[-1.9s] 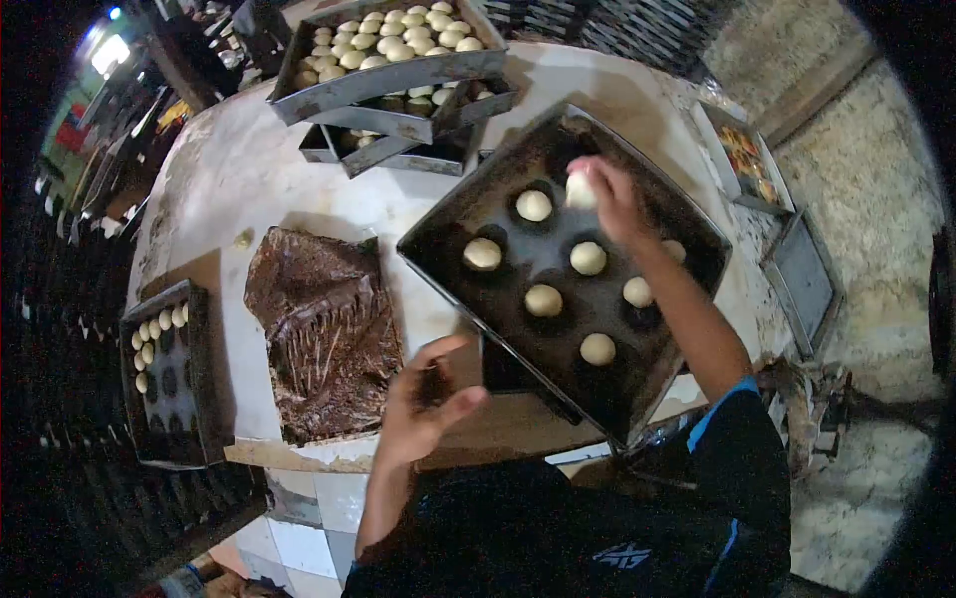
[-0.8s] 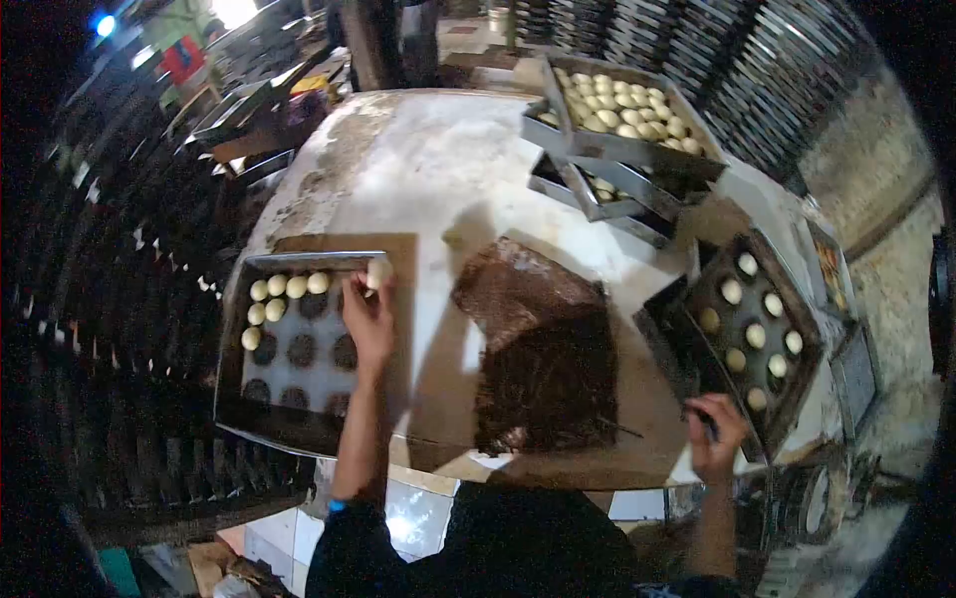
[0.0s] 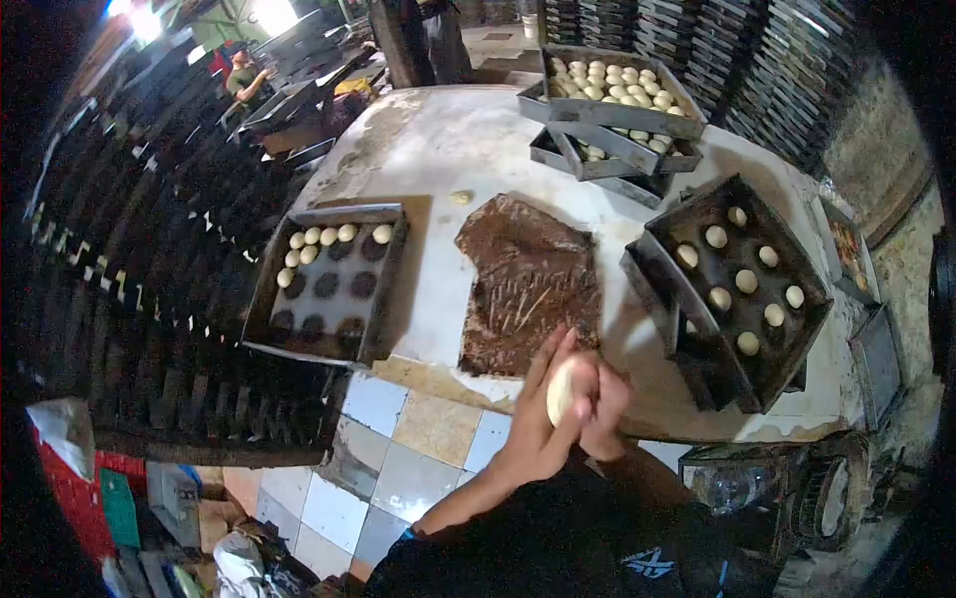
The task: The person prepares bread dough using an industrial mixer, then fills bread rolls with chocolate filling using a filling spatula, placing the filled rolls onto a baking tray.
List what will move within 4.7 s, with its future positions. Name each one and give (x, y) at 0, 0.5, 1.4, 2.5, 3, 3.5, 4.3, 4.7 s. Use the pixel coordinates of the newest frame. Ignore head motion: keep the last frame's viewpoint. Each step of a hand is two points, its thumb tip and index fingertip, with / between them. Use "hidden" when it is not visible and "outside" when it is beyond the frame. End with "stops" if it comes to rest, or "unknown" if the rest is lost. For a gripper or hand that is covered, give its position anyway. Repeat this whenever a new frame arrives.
pale dough ball: (562, 393) (443, 453) (508, 288) (350, 424) (338, 408) (361, 280) (292, 319) hidden
thin chocolate-coated filling spatula: (607, 368) (607, 368) (592, 320) (607, 370) stops
left hand: (588, 397)/(581, 349) (433, 437)/(457, 437) (492, 293)/(497, 287) (353, 447)/(343, 400) (376, 413)/(343, 379) (377, 286)/(348, 265) (294, 334)/(296, 320) (251, 305)/(247, 299)
right hand: (578, 369)/(566, 370) (512, 397)/(512, 392) (596, 321)/(594, 320) (367, 425)/(366, 414) (348, 427)/(339, 396) (380, 294)/(376, 268) (275, 306)/(278, 307) (309, 296)/(296, 270)

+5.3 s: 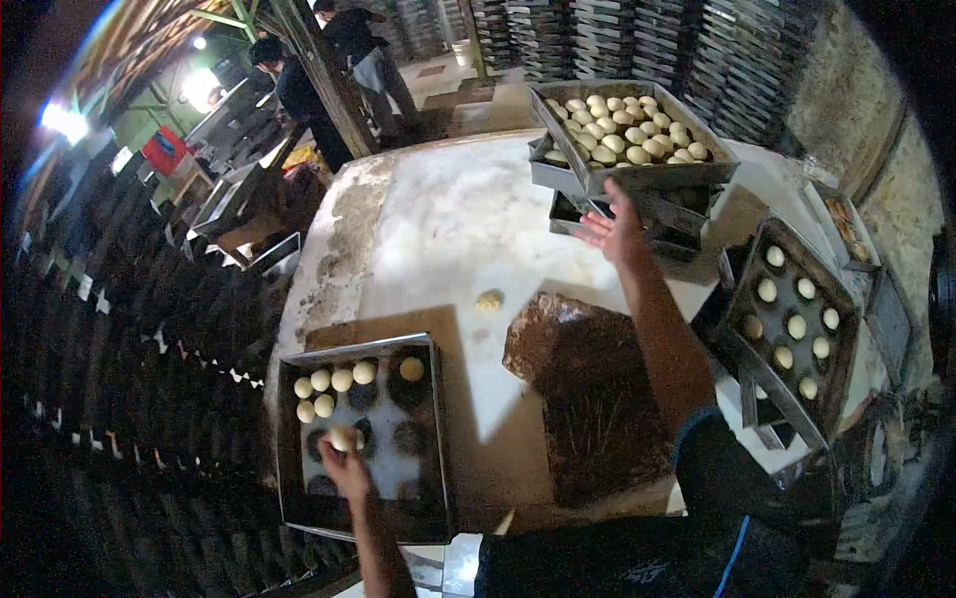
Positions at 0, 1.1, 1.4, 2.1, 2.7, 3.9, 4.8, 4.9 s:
pale dough ball: (344, 438) (235, 491) (230, 569) (541, 454) (510, 592) (588, 459) (536, 570) (517, 595)
metal tray full of dough balls: (630, 132) (393, 238) (369, 261) stops
thin chocolate-coated filling spatula: (692, 452) (692, 452) (692, 452) (692, 452) (692, 452) (656, 397) (691, 453) (691, 453)
left hand: (350, 434)/(341, 433) (239, 491)/(230, 493) (232, 565)/(224, 560) (565, 474)/(510, 430) outside/(528, 588) (589, 467)/(578, 453) (571, 590)/(538, 577) outside
right hand: (611, 186)/(609, 202) (473, 263)/(474, 264) (422, 290)/(424, 291) (550, 477)/(544, 439) (526, 585)/(513, 565) (669, 401)/(660, 394) outside/(555, 589) outside

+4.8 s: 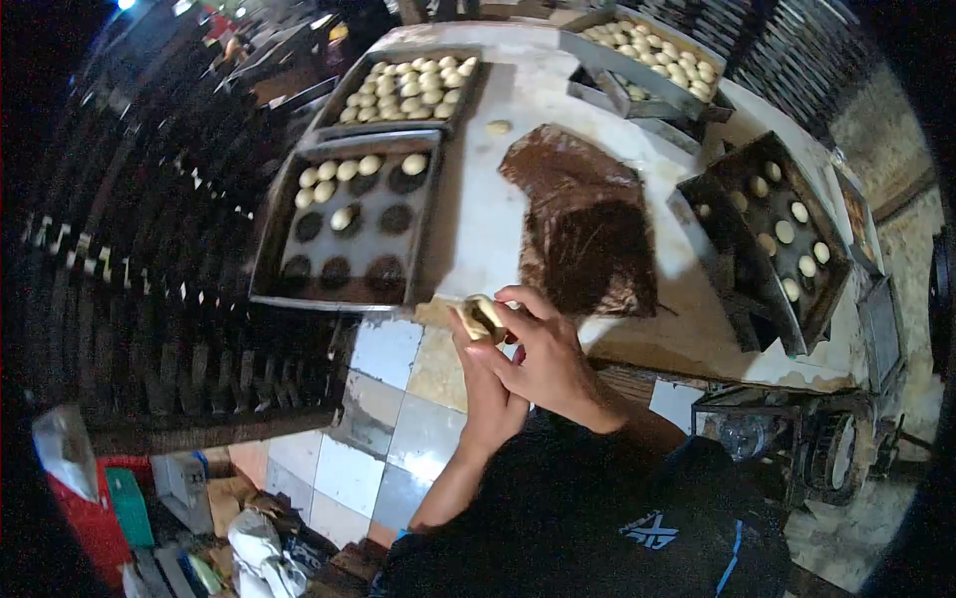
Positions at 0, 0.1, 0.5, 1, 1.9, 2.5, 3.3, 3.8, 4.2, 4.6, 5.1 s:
pale dough ball: (480, 318) (452, 335) (382, 412) (392, 253) (362, 252) (391, 213) stops
pale dough ball: (324, 190) (324, 190) (324, 190) (324, 190) (324, 190) (321, 178) (450, 267) (554, 352) (546, 254) (556, 236) (577, 249)
thin chocolate-coated filling spatula: (663, 308) (663, 308) (663, 308) (663, 308) (663, 308) (663, 308) (663, 308) (642, 295) (630, 278) (620, 253) (649, 285)
left hand: (512, 355)/(480, 311) (483, 378)/(435, 335) (389, 416)/(359, 401) (366, 250)/(392, 249) (340, 270)/(346, 252) (341, 178)/(337, 172) (466, 262)/(461, 238) (525, 340)/(548, 341) (541, 234)/(543, 232) (556, 225)/(556, 226) (564, 231)/(573, 232)
right hand: (481, 348)/(495, 316) (460, 362)/(465, 336) (371, 422)/(361, 396) (399, 232)/(391, 203) (330, 230)/(335, 226) (366, 209)/(372, 181) (458, 241)/(447, 239) (641, 312)/(645, 296) (648, 296)/(644, 274) (643, 249)/(636, 246) (651, 296)/(648, 283)

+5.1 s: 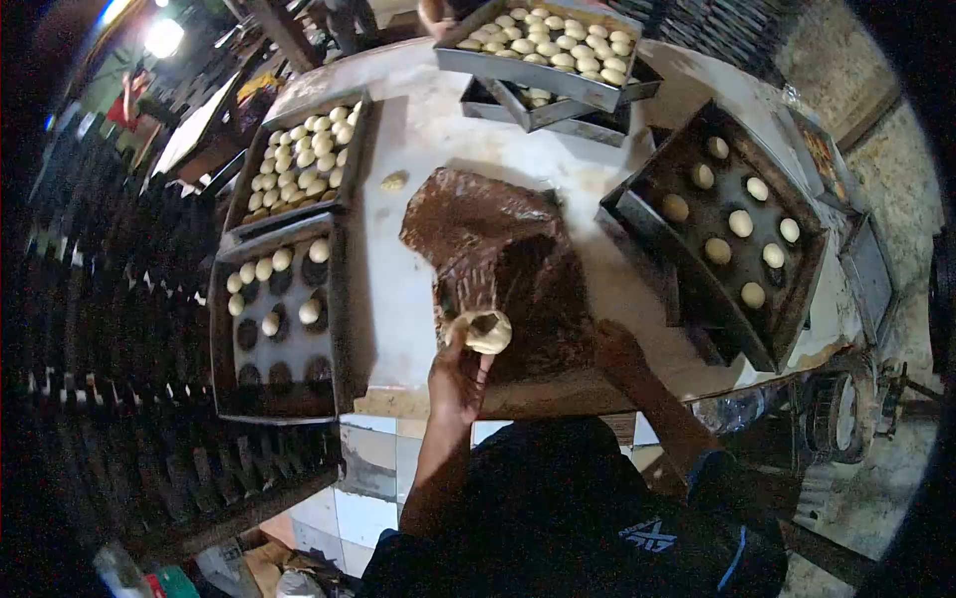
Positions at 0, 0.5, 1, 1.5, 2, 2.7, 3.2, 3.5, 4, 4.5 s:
pale dough ball: (481, 330) (341, 472) (298, 458) (236, 375) (251, 426) (270, 372) stops
pale dough ball: (236, 303) (236, 303) (236, 303) (236, 303) (236, 303) (236, 303) (346, 300) (298, 348) (361, 461) (440, 405)
thin chocolate-coated filling spatula: (586, 324) (607, 345) (607, 345) (607, 345) (607, 345) (607, 345) (607, 345) (607, 345) (607, 345) (592, 340)
left hand: (453, 330)/(469, 319) (355, 506)/(314, 466) (310, 461)/(269, 439) (229, 376)/(206, 358) (256, 417)/(255, 416) (240, 320)/(240, 323) (318, 312)/(272, 265) (260, 351)/(255, 327) (319, 495)/(336, 479) (398, 428)/(418, 404)
right hand: (585, 344)/(581, 328) (347, 500)/(342, 482) (288, 484)/(270, 456) (243, 386)/(221, 366) (216, 429)/(202, 415) (238, 394)/(222, 370) (324, 302)/(323, 293) (262, 373)/(250, 331) (322, 464)/(325, 450) (600, 349)/(602, 337)

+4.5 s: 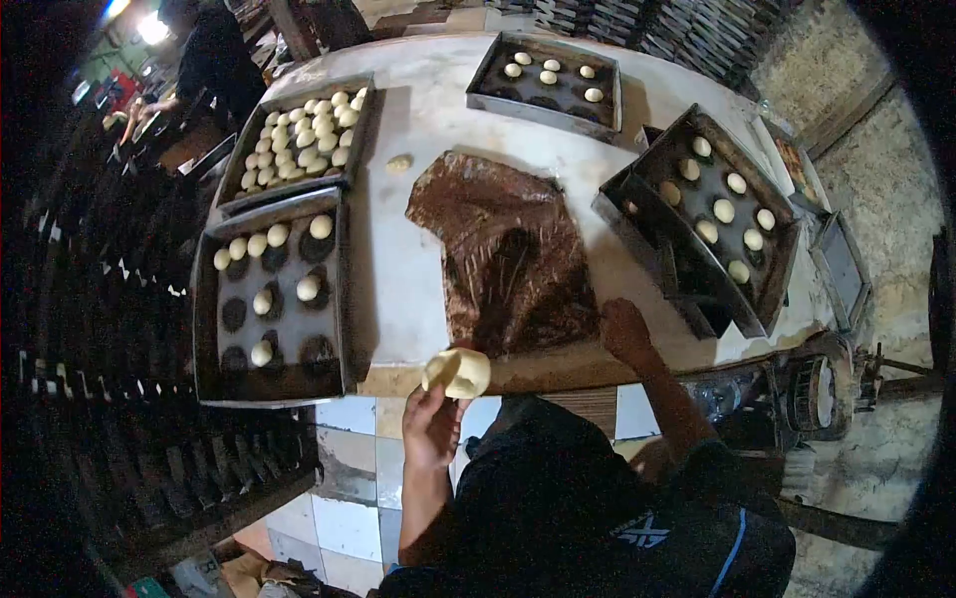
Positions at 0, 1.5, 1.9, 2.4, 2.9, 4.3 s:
pale dough ball: (457, 374) (455, 351) (343, 464) (305, 452) (263, 362) hidden
left hand: (433, 386)/(448, 363) (434, 360)/(452, 342) (374, 507)/(316, 485) (296, 462)/(271, 452) (213, 374)/(241, 360) (181, 334)/(183, 326)
right hand: (605, 320)/(606, 310) (492, 363)/(483, 350) (343, 519)/(334, 506) (285, 467)/(271, 437) (243, 352)/(240, 324) (198, 353)/(185, 330)

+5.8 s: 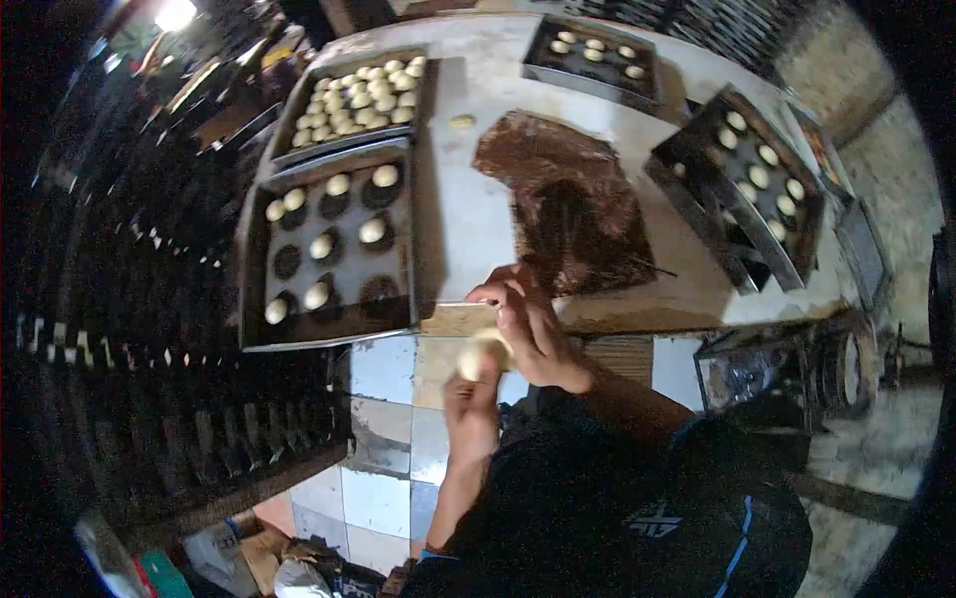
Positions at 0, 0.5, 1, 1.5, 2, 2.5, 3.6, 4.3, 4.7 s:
pale dough ball: (481, 359) (529, 265) (546, 227) (581, 231) (520, 272) (390, 428) (269, 221) (241, 261) (228, 253)
thin chocolate-coated filling spatula: (662, 271) (648, 265) (626, 204) (615, 240) (663, 270) (663, 270) (663, 270) hidden hidden
left hand: (485, 360)/(495, 347) (526, 249)/(531, 245) (555, 205)/(551, 205) (578, 215)/(580, 219) (500, 274)/(513, 260) (389, 447)/(383, 396) (306, 203)/(278, 185) (241, 312)/(229, 297) (232, 255)/(228, 245)
right hand: (503, 307)/(482, 298) (654, 280)/(651, 259) (643, 217)/(642, 206) (645, 261)/(639, 239) (572, 253)/(553, 260) (404, 425)/(404, 401) (306, 237)/(296, 214) (255, 270)/(248, 262) (252, 250)/(241, 221)

